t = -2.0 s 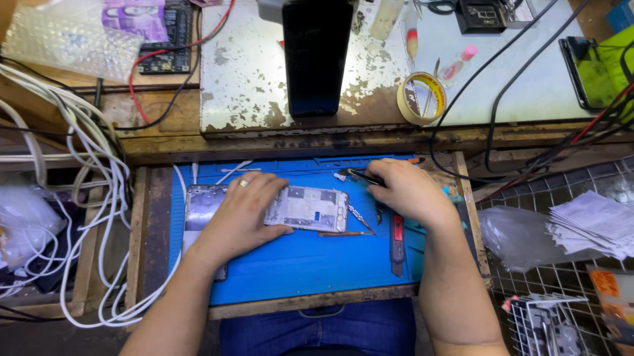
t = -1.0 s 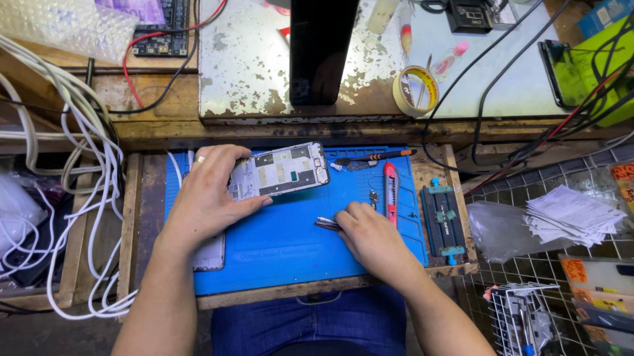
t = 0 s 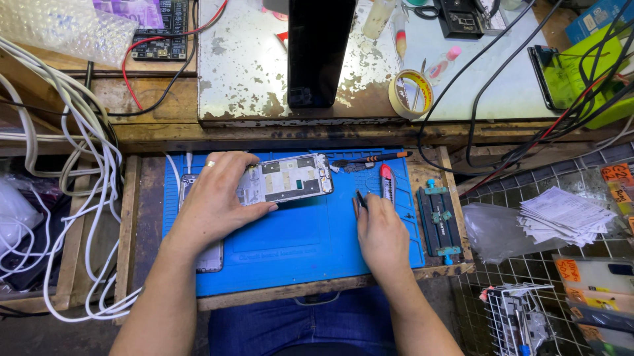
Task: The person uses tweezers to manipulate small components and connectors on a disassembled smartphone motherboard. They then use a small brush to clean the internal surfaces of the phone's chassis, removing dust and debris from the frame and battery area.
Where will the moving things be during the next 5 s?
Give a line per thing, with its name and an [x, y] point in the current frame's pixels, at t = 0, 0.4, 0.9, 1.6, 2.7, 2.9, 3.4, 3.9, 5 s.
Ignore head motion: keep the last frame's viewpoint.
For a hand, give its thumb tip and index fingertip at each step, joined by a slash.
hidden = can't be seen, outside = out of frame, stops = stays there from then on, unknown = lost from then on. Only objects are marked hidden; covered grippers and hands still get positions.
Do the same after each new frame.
silver phone midframe: [285, 179] [284, 177] [284, 179] [291, 198] [286, 198] [284, 197] stops
copper-handled pry tool: [356, 210] [345, 224] stops
silver tweezers: [351, 205] [362, 197] [361, 206] [359, 219] stops
left hand: [271, 208]/[255, 161] [271, 206]/[253, 160] [270, 208]/[253, 162] [281, 222]/[273, 176] [261, 187]/[257, 183] [262, 188]/[259, 184] [261, 189]/[255, 180] [268, 201]/[261, 184] [270, 201]/[260, 184]
right hand: [362, 209]/[368, 200] [364, 205]/[368, 196] [326, 212]/[326, 207] [402, 272]/[398, 264] [313, 185]/[311, 179] [307, 191]/[306, 185] [313, 190]/[308, 183] [308, 200]/[293, 187] [305, 196]/[292, 182]

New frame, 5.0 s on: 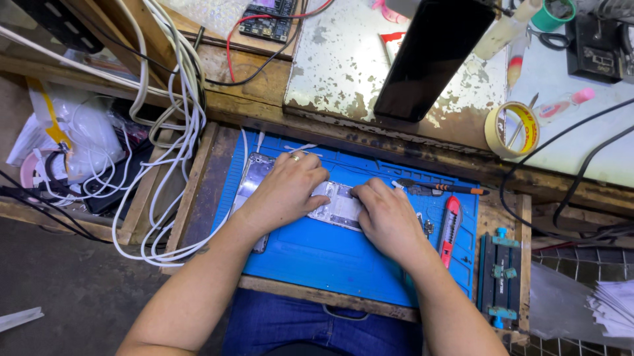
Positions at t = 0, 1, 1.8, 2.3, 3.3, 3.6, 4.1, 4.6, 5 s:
black and silver phone chassis: [253, 186] [253, 186] [253, 186] [262, 227] [341, 247] [347, 247] [332, 247] stops
small black and orange brush: [442, 187] [442, 187] [442, 187] [442, 187] [442, 187] [442, 187] [442, 187] [442, 187] [410, 184]
left hand: [328, 204]/[323, 184] [324, 195]/[320, 181] [317, 180]/[311, 177] [297, 175]/[283, 154] [326, 269]/[354, 229] [334, 275]/[360, 234] [340, 170]/[332, 170] [329, 172]/[322, 169] [328, 173]/[319, 171]
right hand: [362, 208]/[354, 191] [370, 198]/[371, 194] [355, 234]/[355, 183] [353, 231]/[355, 183] [408, 176]/[407, 169] [409, 177]/[408, 169] [410, 181]/[409, 173] [423, 185]/[421, 175] [417, 192]/[417, 182]

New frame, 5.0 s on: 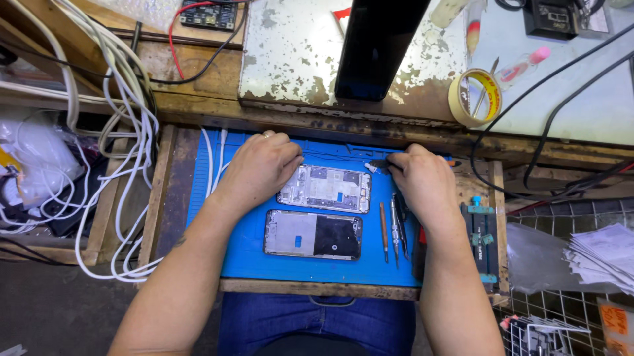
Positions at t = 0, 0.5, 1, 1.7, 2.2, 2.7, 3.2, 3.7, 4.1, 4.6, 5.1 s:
silver phone midframe: [325, 189] [325, 189] [326, 192] [316, 187] [319, 182] [323, 178] [320, 178] [315, 170] [317, 168] [319, 167] [323, 165]
small black and orange brush: [384, 164] [384, 169] [364, 165] [365, 191] [372, 183] [376, 181] [369, 182] [378, 185] [378, 186] [387, 180] [383, 184]
left hand: [300, 163]/[291, 163] [297, 174]/[288, 166] [294, 178]/[285, 169] [292, 160]/[285, 155] [288, 160]/[294, 152] [291, 158]/[296, 150] [292, 164]/[300, 151] [285, 156]/[295, 143] [289, 152]/[294, 142] [278, 156]/[294, 137] [281, 155]/[292, 142]
right hand: [392, 171]/[392, 162] [394, 164]/[396, 162] [383, 162]/[383, 157] [362, 182]/[347, 165] [371, 180]/[358, 165] [375, 166]/[367, 149] [369, 178]/[358, 160] [384, 172]/[372, 156] [384, 173]/[374, 159] [391, 173]/[378, 159] [381, 190]/[365, 178]

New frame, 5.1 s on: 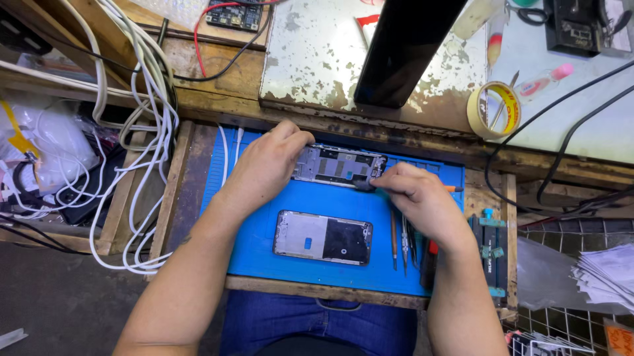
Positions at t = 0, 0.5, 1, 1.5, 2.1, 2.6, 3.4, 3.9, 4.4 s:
silver phone midframe: [338, 166] [339, 168] [343, 164] [342, 168] [348, 173] [350, 169] [351, 172] [343, 175] [344, 172]
small black and orange brush: [404, 186] [376, 189] [394, 190] [407, 191] [360, 187] [366, 192] [370, 186] [411, 178] [425, 172]
left hand: [295, 154]/[307, 142] [303, 155]/[311, 142] [300, 158]/[314, 145] [304, 159]/[315, 145] [317, 162]/[325, 152] [313, 172]/[325, 150] [311, 180]/[330, 156] [301, 168]/[319, 151] [302, 167]/[320, 155]
right hand: [392, 195]/[377, 182] [361, 199]/[345, 182] [378, 203]/[360, 188] [390, 195]/[376, 182] [347, 193]/[332, 173] [353, 201]/[335, 184] [359, 194]/[342, 177] [398, 176]/[392, 161] [410, 172]/[402, 155]

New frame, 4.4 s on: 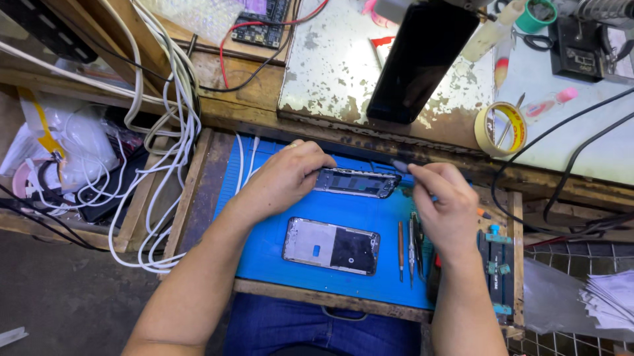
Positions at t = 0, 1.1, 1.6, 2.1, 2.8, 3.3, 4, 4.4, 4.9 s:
small black and orange brush: [432, 186] [433, 198] [440, 202] [424, 204] [426, 201] [422, 203] [405, 206] [404, 204] [398, 199]
right hand: [418, 185]/[411, 169] [416, 193]/[409, 178] [429, 201]/[419, 189] [414, 204]/[404, 193] [411, 207]/[398, 195] [404, 204]/[393, 192] [385, 212]/[373, 198] [381, 207]/[368, 191] [375, 203]/[361, 188]

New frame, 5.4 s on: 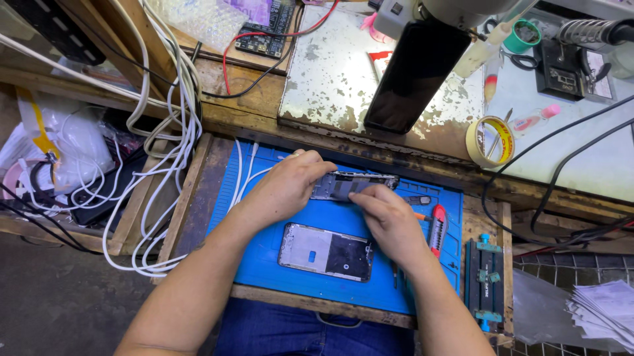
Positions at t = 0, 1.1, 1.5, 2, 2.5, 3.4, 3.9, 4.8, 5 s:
small black and orange brush: [382, 206] [378, 208] [376, 212] [385, 210] [378, 198] [413, 184] [422, 203] [417, 210] [425, 195]
left hand: [312, 181]/[334, 167] [316, 182]/[335, 170] [314, 184]/[334, 172] [317, 181]/[334, 169] [324, 181]/[335, 170] [329, 178]/[338, 165] [325, 170]/[334, 157] [321, 167]/[332, 155] [318, 167]/[328, 155]
right hand: [364, 210]/[353, 194] [360, 211]/[348, 195] [354, 217]/[344, 203] [369, 216]/[356, 199] [375, 200]/[368, 181] [410, 185]/[410, 168] [410, 191]/[406, 178] [402, 203]/[391, 188] [414, 190]/[409, 177]

